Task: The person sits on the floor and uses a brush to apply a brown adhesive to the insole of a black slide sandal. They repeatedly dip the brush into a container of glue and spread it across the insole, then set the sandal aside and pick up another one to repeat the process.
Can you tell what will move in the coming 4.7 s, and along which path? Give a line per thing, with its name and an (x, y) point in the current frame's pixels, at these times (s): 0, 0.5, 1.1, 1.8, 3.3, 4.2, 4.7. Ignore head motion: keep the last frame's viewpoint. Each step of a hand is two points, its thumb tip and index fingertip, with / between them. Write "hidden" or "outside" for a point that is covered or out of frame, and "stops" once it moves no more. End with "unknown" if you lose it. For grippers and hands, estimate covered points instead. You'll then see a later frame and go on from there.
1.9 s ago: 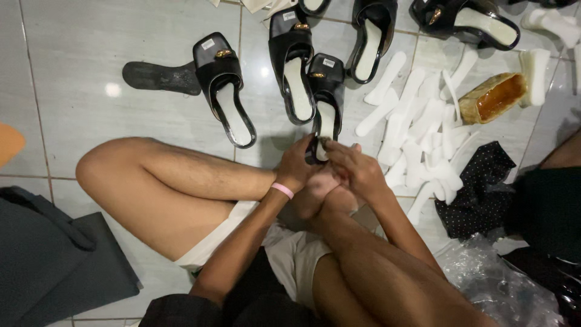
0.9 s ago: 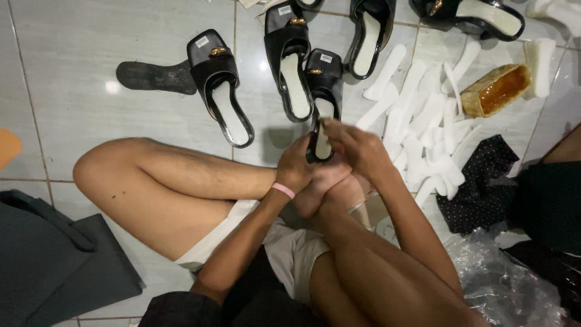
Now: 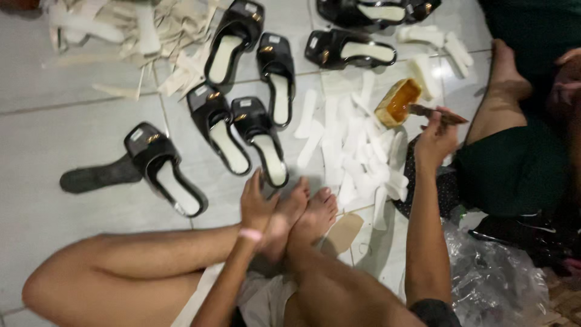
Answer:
black slide sandal with white insole pad: (164, 169) (164, 169) (186, 177) (208, 175) (218, 173) stops
glue brush with red handle: (436, 114) (408, 101) (444, 116) (480, 99) (251, 172) (241, 168) (250, 169)
left hand: (278, 192)/(261, 167) (201, 207)/(134, 204) (216, 208)/(179, 198) (246, 208)/(206, 193) (262, 203)/(221, 178) (261, 202)/(225, 179) (257, 200)/(223, 177)
right hand: (437, 110)/(438, 104) (407, 93)/(410, 88) (452, 105)/(451, 103) (503, 108)/(490, 98) (263, 183)/(246, 168) (246, 165)/(228, 160) (264, 174)/(241, 169)

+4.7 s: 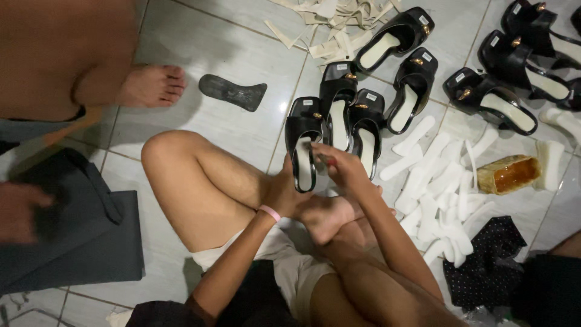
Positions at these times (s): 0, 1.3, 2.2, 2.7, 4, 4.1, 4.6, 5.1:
glue brush with red handle: (323, 156) (326, 176) (322, 189) (324, 200) (319, 184) (319, 184) (319, 175) (323, 193)
left hand: (313, 186)/(296, 150) (318, 193)/(296, 152) (314, 190)/(293, 144) (317, 193)/(293, 142) (297, 178)/(288, 145) (297, 175)/(292, 144) (319, 188)/(301, 152) (315, 190)/(290, 149)
right hand: (331, 168)/(317, 152) (335, 183)/(324, 169) (325, 196)/(317, 181) (328, 207)/(321, 193) (330, 194)/(325, 183) (326, 185)/(322, 180) (324, 190)/(316, 175) (324, 200)/(314, 187)

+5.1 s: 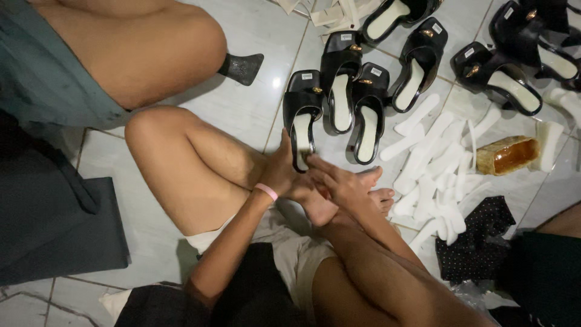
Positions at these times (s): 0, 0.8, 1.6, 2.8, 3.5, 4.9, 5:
black slide sandal with white insole pad: (302, 120) (300, 120) (303, 118) (302, 121) (292, 116) (280, 74) (280, 74)
glue brush with red handle: (320, 174) (327, 176) (318, 185) (362, 154) (386, 163) (358, 169) (360, 168)
left hand: (311, 171)/(286, 128) (317, 174)/(284, 128) (306, 165)/(285, 126) (313, 180)/(282, 129) (277, 157)/(265, 120) (298, 157)/(300, 143) (303, 161)/(306, 148)
right hand: (321, 181)/(311, 169) (329, 182)/(322, 166) (324, 190)/(310, 174) (365, 158)/(363, 152) (397, 168)/(402, 152) (374, 173)/(374, 162) (374, 171)/(372, 160)

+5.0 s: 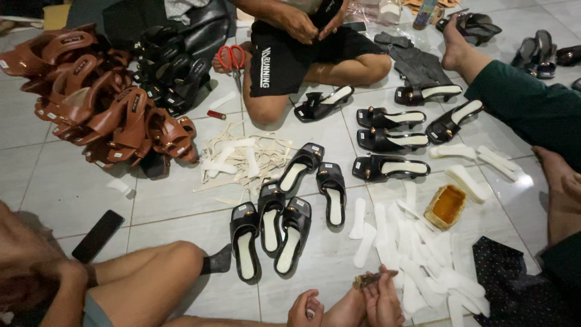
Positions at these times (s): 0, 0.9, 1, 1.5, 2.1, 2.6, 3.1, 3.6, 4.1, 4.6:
glue brush with red handle: (375, 278) (370, 273) (370, 272) (363, 277) (391, 265) (462, 223) (457, 223) stops
left hand: (319, 301)/(315, 287) (321, 300)/(319, 287) (322, 300)/(320, 289) (312, 311)/(313, 299) (312, 309)/(313, 297) (314, 306)/(312, 296) (316, 307)/(316, 294) (321, 300)/(323, 293) (323, 304)/(320, 290) (342, 303)/(346, 294)
right hand: (387, 273)/(381, 264) (379, 266)/(378, 255) (379, 267)/(378, 257) (372, 271)/(370, 260) (398, 263)/(402, 252) (465, 216)/(466, 217) (463, 217)/(455, 224) (369, 287)/(364, 285) (361, 281)/(359, 280) (363, 281)/(357, 275)

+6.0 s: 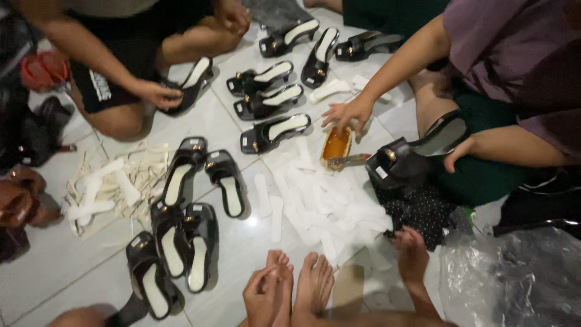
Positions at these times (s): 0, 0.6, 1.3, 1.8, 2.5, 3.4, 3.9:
black slide sandal with dark insole: (368, 45) (368, 45) (368, 45) (367, 38) (270, 217) (291, 288) (297, 271)
left hand: (277, 273)/(277, 265) (313, 137)/(309, 127) (372, 72)/(365, 59) (375, 64)/(370, 60) (248, 219)/(223, 208) (285, 271)/(272, 258) (304, 256)/(289, 241)
right hand: (405, 233)/(404, 227) (393, 261)/(392, 243) (368, 172)/(351, 173) (435, 136)/(404, 153) (443, 186)/(409, 195) (408, 249)/(418, 235) (411, 239)/(424, 229)

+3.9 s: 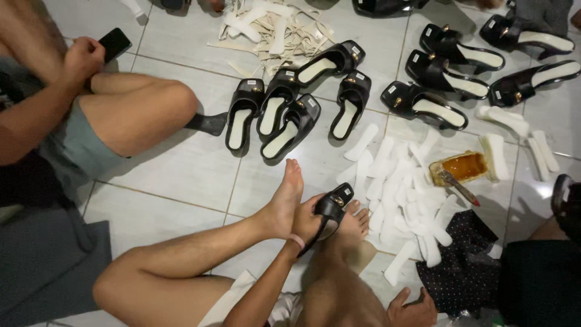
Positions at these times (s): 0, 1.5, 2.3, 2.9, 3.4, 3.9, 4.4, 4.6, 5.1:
black slide sandal with dark insole: (326, 216) (320, 208) (327, 204) (347, 200) stops
left hand: (326, 212)/(326, 192) (312, 229)/(313, 208) (316, 237)/(315, 206) (312, 218)/(346, 204) (312, 230)/(327, 207) (321, 242)/(321, 210) stops
right hand: (409, 284)/(426, 288) (466, 171)/(457, 173) (492, 193)/(483, 185) (371, 256)/(353, 226) (352, 213)/(333, 199) (345, 215)/(333, 200) (343, 220)/(335, 199) (341, 215)/(334, 198) (339, 214)/(334, 200)

